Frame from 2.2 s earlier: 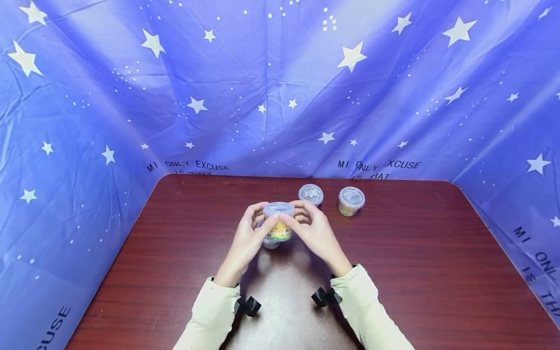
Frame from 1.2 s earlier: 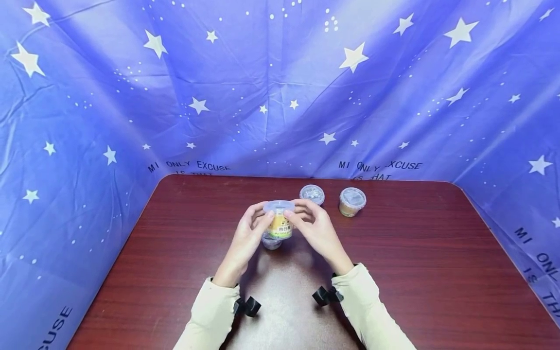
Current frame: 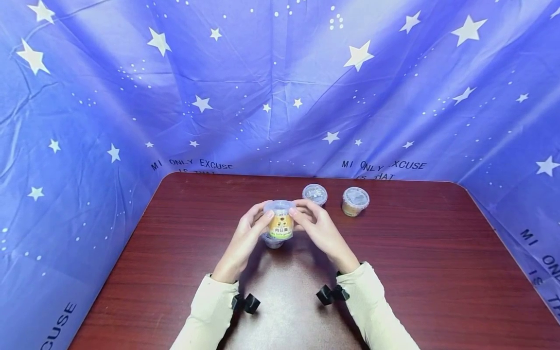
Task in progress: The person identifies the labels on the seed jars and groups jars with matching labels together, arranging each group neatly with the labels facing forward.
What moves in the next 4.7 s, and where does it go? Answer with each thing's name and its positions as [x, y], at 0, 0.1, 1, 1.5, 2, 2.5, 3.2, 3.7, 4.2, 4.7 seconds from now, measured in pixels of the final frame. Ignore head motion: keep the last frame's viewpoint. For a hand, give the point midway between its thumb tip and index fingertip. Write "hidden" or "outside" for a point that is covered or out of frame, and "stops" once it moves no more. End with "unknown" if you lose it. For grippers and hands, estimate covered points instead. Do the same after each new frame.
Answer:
clear seed jar with yellow label: [280, 220] [280, 220] [276, 234] [275, 246] [276, 258] [275, 264] [275, 271] stops
left hand: [277, 208] [277, 208] [271, 224] [269, 240] [271, 253] [272, 262] [273, 270] [268, 265] [268, 242] [289, 217]
right hand: [294, 209] [294, 209] [289, 225] [287, 241] [287, 255] [286, 265] [286, 273] [287, 269] [298, 249] [314, 229]

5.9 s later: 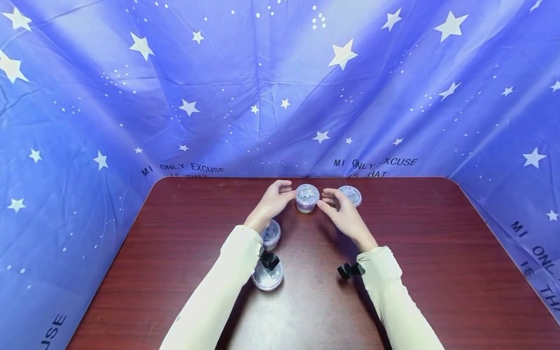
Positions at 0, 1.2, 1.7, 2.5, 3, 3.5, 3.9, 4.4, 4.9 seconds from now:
clear seed jar with purple label: [306, 198] [306, 197] [308, 195] [307, 192] [304, 199] [300, 207] [295, 211] [294, 217] [295, 218]
left hand: [298, 188] [306, 196] [308, 192] [307, 188] [302, 191] [297, 199] [292, 204] stops
right hand: [324, 197] [320, 196] [322, 193] [322, 189] [320, 193] [316, 200] [313, 205] stops

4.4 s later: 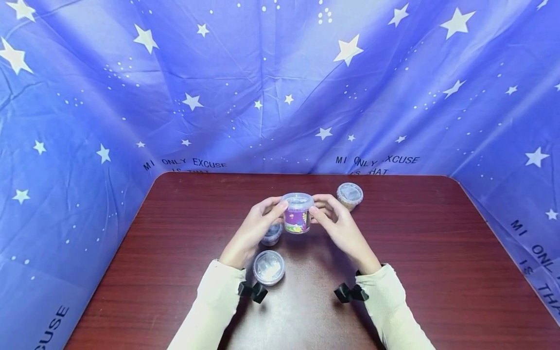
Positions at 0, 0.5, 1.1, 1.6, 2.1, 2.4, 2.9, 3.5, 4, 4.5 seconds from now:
right hand: [314, 205] [312, 204] [306, 205] [308, 205] [305, 202] [305, 202] [302, 205] [304, 204] [303, 202] [300, 202]

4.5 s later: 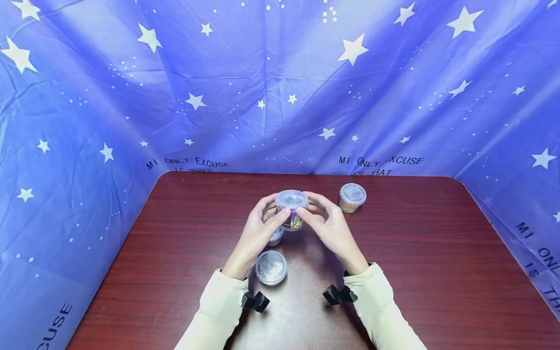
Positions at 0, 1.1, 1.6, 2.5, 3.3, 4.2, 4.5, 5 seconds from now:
clear seed jar with purple label: [291, 210] [289, 213] [292, 209] [289, 210] [292, 214] [298, 213] [303, 211] [306, 211]
left hand: [289, 203] [285, 202] [283, 201] [285, 202] [287, 203] [293, 201] [299, 200] [304, 202]
right hand: [303, 203] [305, 206] [306, 203] [305, 203] [307, 204] [314, 200] [319, 199] [320, 202]

